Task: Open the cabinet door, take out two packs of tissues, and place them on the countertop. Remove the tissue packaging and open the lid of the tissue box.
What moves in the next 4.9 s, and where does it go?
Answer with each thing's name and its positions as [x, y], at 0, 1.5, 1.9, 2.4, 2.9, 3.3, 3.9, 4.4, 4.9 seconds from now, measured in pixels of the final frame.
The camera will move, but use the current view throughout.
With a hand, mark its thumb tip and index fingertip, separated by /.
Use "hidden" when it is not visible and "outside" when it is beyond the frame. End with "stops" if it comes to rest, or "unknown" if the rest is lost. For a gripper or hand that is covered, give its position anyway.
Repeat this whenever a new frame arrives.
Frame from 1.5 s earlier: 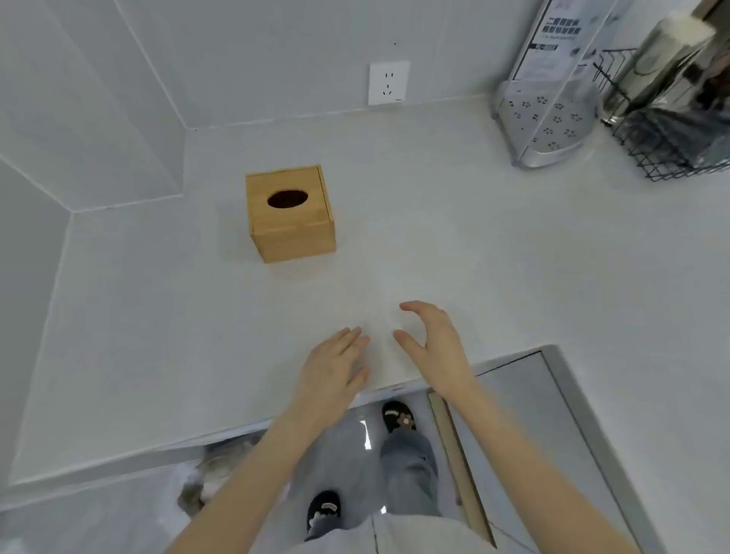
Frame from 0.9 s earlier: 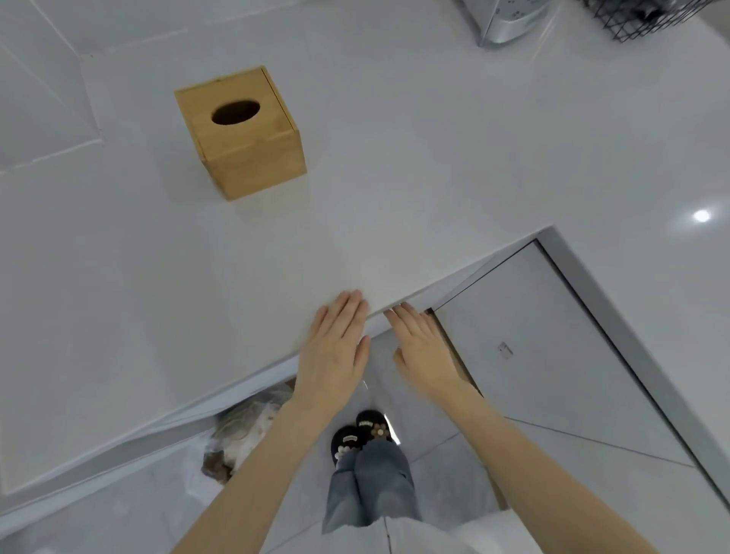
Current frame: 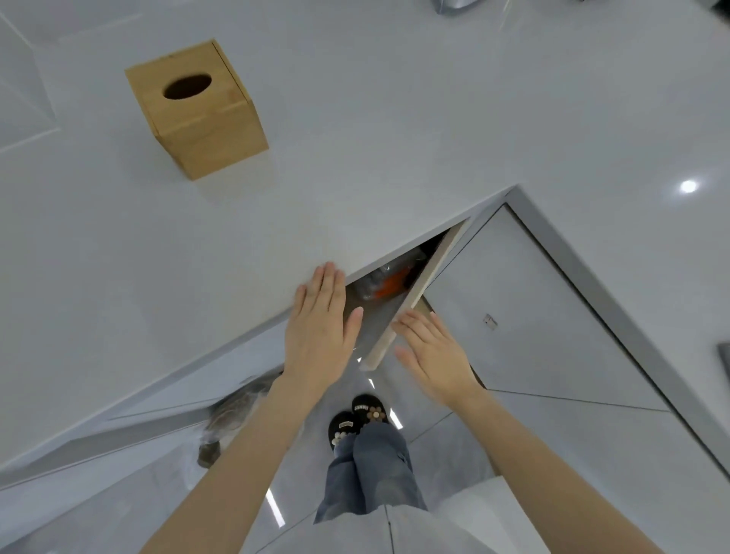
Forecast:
cabinet door: [415, 295] [491, 302] [487, 293] [487, 293] [487, 293] [487, 293] [487, 293] [487, 293] hidden
clear plastic bag: hidden [422, 257] [422, 257] [395, 262] [401, 268] [441, 279] [648, 284] [643, 77] outside
white tissue stack: hidden hidden hidden hidden hidden [410, 268] [452, 313] [408, 246] [318, 134]
white tissue stack: hidden hidden hidden hidden [398, 280] [428, 294] [548, 295] [532, 184] [415, 83]
left hand: [358, 304]/[336, 267] [398, 285]/[374, 252] [403, 270]/[381, 242] [393, 266]/[383, 240] [393, 266]/[384, 240] [405, 270]/[384, 243] [450, 256]/[425, 249] [403, 224]/[394, 202] [315, 93]/[304, 91]
right hand: [401, 343]/[393, 318] [506, 319]/[515, 296] [428, 268]/[427, 256] [395, 251]/[395, 251] [391, 271]/[399, 272] [437, 287]/[441, 285] [551, 265]/[547, 270] [515, 156]/[503, 166] [404, 61]/[402, 63]

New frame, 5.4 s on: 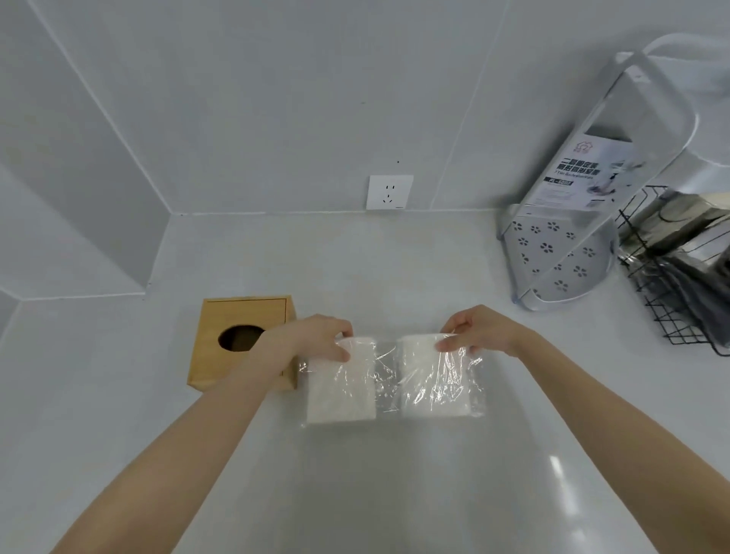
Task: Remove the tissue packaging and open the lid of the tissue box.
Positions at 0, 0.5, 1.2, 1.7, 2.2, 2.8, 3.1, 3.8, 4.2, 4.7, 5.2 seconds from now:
clear plastic bag: [390, 378] [397, 356] [399, 361] [405, 320] [399, 351] [395, 348] [398, 353] [401, 386] [403, 396] [396, 385] [399, 384]
white tissue stack: [341, 382] [346, 369] [347, 369] [349, 358] [351, 346] [349, 348] [351, 349] [351, 355] [351, 355] [349, 348] [351, 337]
white tissue stack: [435, 375] [430, 360] [433, 361] [430, 353] [428, 345] [426, 345] [429, 346] [430, 348] [430, 348] [428, 346] [428, 335]
left hand: [350, 350]/[350, 334] [350, 340]/[350, 303] [350, 351]/[351, 331] [337, 320]/[352, 304] [356, 390]/[354, 383] [355, 357]/[351, 311] [352, 347]/[353, 338] [360, 440]/[347, 455] [362, 436]/[347, 445] [348, 404]/[354, 362] [359, 350]/[366, 338]
right hand: [437, 351]/[442, 342] [427, 336]/[432, 310] [431, 344]/[438, 335] [445, 327]/[437, 312] [448, 380]/[432, 366] [436, 345]/[432, 321] [445, 346]/[443, 343] [459, 439]/[450, 434] [457, 419]/[442, 408] [436, 381]/[427, 345] [438, 348]/[424, 334]

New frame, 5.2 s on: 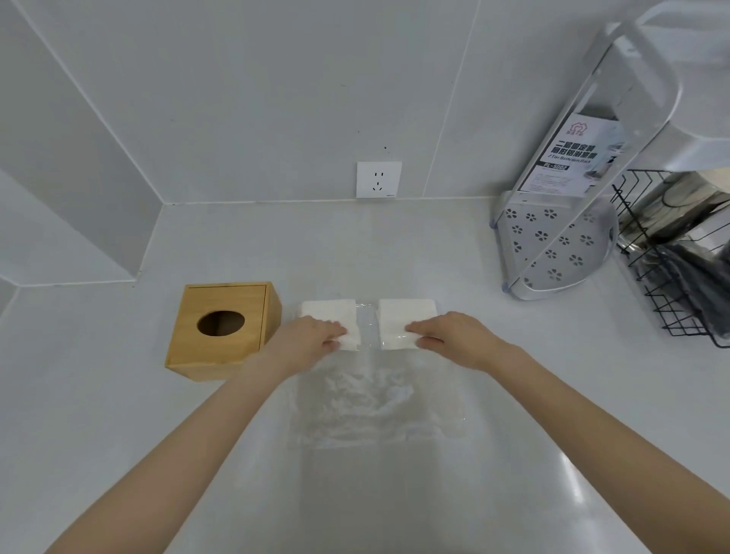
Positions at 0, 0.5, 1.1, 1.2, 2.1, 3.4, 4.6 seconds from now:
clear plastic bag: [374, 371] [373, 352] [373, 364] [374, 367] [369, 345] [357, 347] [357, 347]
white tissue stack: [331, 324] [326, 277] [328, 284] [328, 285] [324, 275] stops
white tissue stack: [408, 323] [406, 274] [401, 278] [401, 278] [393, 270] [392, 277] [392, 277]
wooden tissue box lid: [220, 323] [220, 323] [220, 323] [220, 323] [220, 323] [217, 308] [220, 267]
left hand: [338, 337]/[348, 327] [336, 247]/[337, 251] [332, 245]/[332, 245] [331, 247]/[332, 246] [329, 257]/[339, 265] [182, 326]/[193, 299] [202, 261]/[202, 242]
right hand: [418, 336]/[406, 323] [411, 251]/[409, 251] [405, 250]/[401, 244] [405, 250]/[400, 244] [377, 243]/[373, 233] [228, 323]/[243, 304] [295, 264]/[291, 263]

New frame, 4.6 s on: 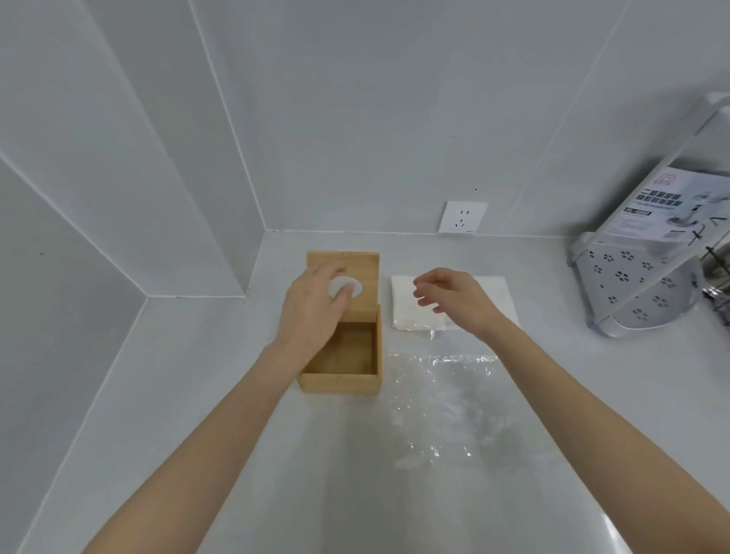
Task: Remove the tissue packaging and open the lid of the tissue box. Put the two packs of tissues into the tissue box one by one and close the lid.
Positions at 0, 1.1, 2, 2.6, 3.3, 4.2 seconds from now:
clear plastic bag: [462, 368] [464, 370] [463, 369] [474, 387] [470, 382] [464, 387]
white tissue stack: [417, 303] [417, 303] [417, 303] [417, 303] [416, 313] [443, 426]
left hand: [349, 280]/[344, 264] [432, 431]/[435, 424] [433, 426]/[429, 409] [408, 407]/[408, 402] [405, 400]/[401, 397] [401, 414]/[392, 406]
right hand: [420, 288]/[414, 287] [457, 428]/[450, 420] [441, 426]/[436, 403] [438, 404]/[431, 382] [430, 332]/[444, 335] [466, 441]/[462, 433]

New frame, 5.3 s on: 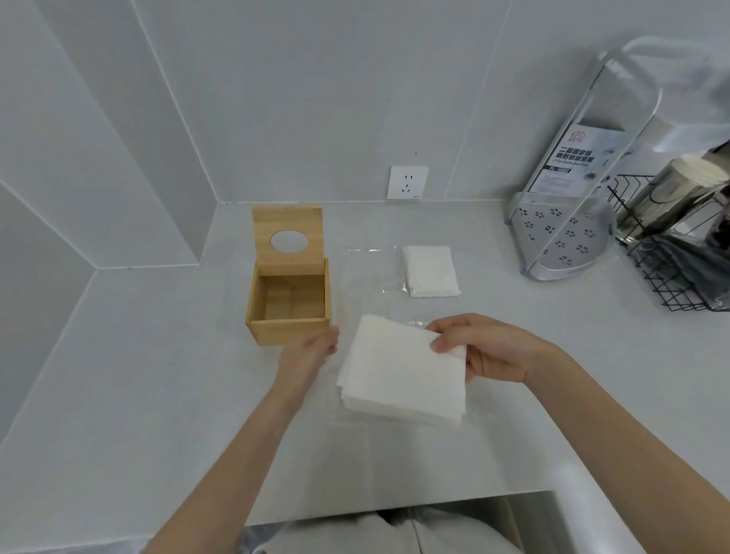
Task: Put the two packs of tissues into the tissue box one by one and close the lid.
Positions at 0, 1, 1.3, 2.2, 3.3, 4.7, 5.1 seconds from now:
white tissue stack: [404, 369] [281, 274] [281, 275] [290, 292] [291, 284] [292, 301] [292, 301]
left hand: [336, 326]/[344, 340] [264, 270]/[265, 271] [263, 271]/[262, 268] [269, 285]/[264, 296] [290, 306]/[295, 303] [330, 308]/[328, 310] [399, 401]/[399, 366]
right hand: [433, 352]/[420, 351] [313, 272]/[315, 269] [314, 269]/[320, 264] [326, 310]/[325, 304] [290, 305]/[305, 294] [352, 319]/[343, 307] [407, 402]/[414, 360]

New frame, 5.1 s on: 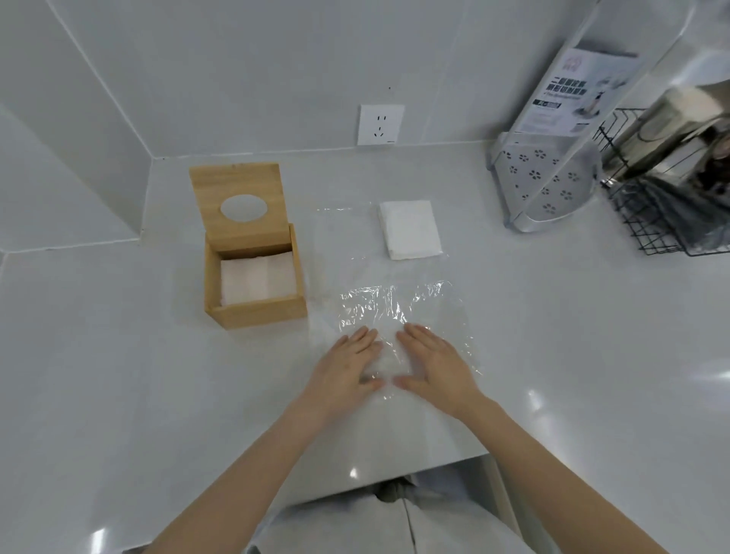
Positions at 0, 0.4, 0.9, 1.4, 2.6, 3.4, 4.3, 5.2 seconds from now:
clear plastic bag: [388, 295] [387, 295] [389, 293] [386, 300] [385, 300] [381, 308] [383, 296] [387, 288]
white tissue stack: [411, 230] [411, 230] [411, 230] [411, 230] [402, 234] [388, 255] [390, 300] [401, 409]
left hand: [385, 375]/[383, 337] [383, 348]/[380, 362] [387, 334]/[379, 344] [391, 348]/[390, 346] [365, 266]/[358, 249] [362, 265]/[358, 250] [369, 290]/[357, 273] [359, 330]/[346, 306]
right hand: [393, 374]/[398, 329] [404, 353]/[401, 355] [397, 366]/[383, 339] [393, 313]/[400, 285] [399, 254]/[407, 249] [395, 264]/[411, 261] [399, 304]/[404, 300] [418, 391]/[406, 386]

